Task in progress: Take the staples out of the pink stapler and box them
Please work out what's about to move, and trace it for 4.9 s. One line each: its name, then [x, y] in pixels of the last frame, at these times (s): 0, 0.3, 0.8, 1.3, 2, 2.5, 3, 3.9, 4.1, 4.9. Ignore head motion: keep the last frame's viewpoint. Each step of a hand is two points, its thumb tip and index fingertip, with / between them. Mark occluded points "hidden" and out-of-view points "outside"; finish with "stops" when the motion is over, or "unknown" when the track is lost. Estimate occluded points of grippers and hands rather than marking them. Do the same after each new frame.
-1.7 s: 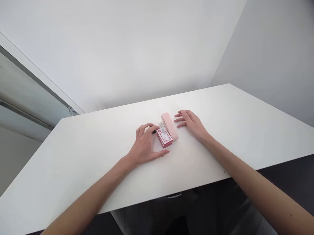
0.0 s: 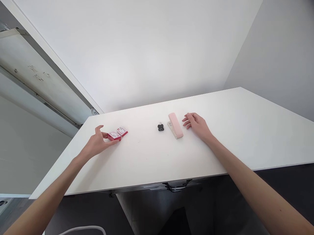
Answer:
black binder clip: [161, 127] [161, 127] [161, 127] [161, 127] [130, 125] [127, 124] stops
left hand: [119, 140]/[105, 126] [114, 142]/[101, 128] [125, 142]/[119, 130] [162, 135]/[164, 123] [135, 131]/[127, 120] [150, 131]/[150, 123] [169, 130]/[170, 124] [172, 131]/[169, 132] [172, 134]/[171, 133] [172, 136]/[172, 134]
right hand: [187, 113]/[185, 118] [187, 113]/[185, 118] [187, 113]/[185, 119] [187, 113]/[185, 119] [186, 115]/[184, 120] [179, 122]/[178, 121] [178, 131]/[173, 124] [172, 128]/[171, 126] stops

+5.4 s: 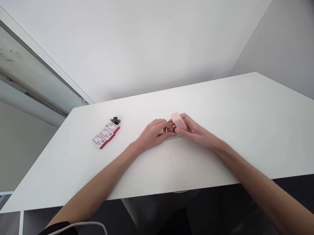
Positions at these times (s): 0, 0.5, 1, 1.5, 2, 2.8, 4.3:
pink stapler: [178, 125] [178, 124] [178, 123] [181, 118] [176, 118] [172, 118] [137, 112]
silver strip of staples: hidden hidden [161, 117] [158, 114] [165, 118] [179, 118] [190, 109]
left hand: [175, 134]/[172, 133] [173, 132]/[172, 130] [161, 115]/[155, 113] [157, 111]/[152, 112] [165, 118]/[159, 116] [170, 125]/[168, 122] [142, 114]/[139, 109]
right hand: [176, 129]/[171, 123] [176, 129]/[171, 124] [177, 126]/[173, 121] [179, 121]/[177, 112] [177, 125]/[175, 106] [178, 123]/[175, 123] [189, 113]/[184, 115]

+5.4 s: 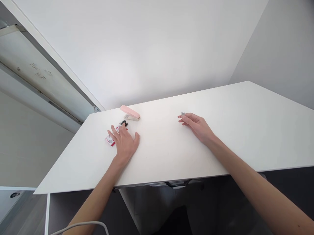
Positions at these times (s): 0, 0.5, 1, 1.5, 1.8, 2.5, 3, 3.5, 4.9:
red and white staple box: [119, 129] [146, 135] [168, 127] [171, 122] [171, 122] [167, 120] [165, 117] [167, 118] [169, 121]
silver strip of staples: [183, 114] [183, 113] [181, 114] [173, 123] [175, 122] [178, 118] [178, 119] [177, 121] hidden
left hand: [136, 134]/[125, 124] [151, 139]/[144, 129] [174, 137]/[167, 121] [177, 133]/[170, 116] [169, 120]/[169, 119] [164, 117]/[165, 118] [164, 117]/[158, 117] [165, 118]/[160, 116] [168, 121]/[169, 114]
right hand: [182, 117]/[179, 119] [182, 116]/[179, 119] [181, 116]/[178, 119] [174, 126]/[171, 129] [176, 125]/[173, 131] [178, 120]/[174, 124] [176, 120]/[177, 123] [176, 124]/[181, 124] [177, 121]/[174, 119]

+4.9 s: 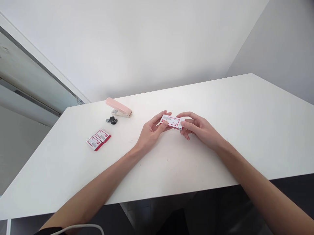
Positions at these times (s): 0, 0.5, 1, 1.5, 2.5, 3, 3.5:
red and white staple box: [171, 121] [172, 126] [165, 124] [114, 129] [110, 130] stops
left hand: [169, 122]/[170, 112] [178, 133]/[174, 114] [172, 134]/[167, 115] [122, 134]/[108, 118] [142, 137]/[141, 128] [156, 130]/[147, 134] [153, 136]/[149, 138]
right hand: [181, 122]/[176, 118] [176, 129]/[173, 122] [180, 120]/[175, 121] [179, 123]/[176, 124] [179, 124]/[177, 126] [187, 120]/[199, 125] [188, 126]/[202, 126]

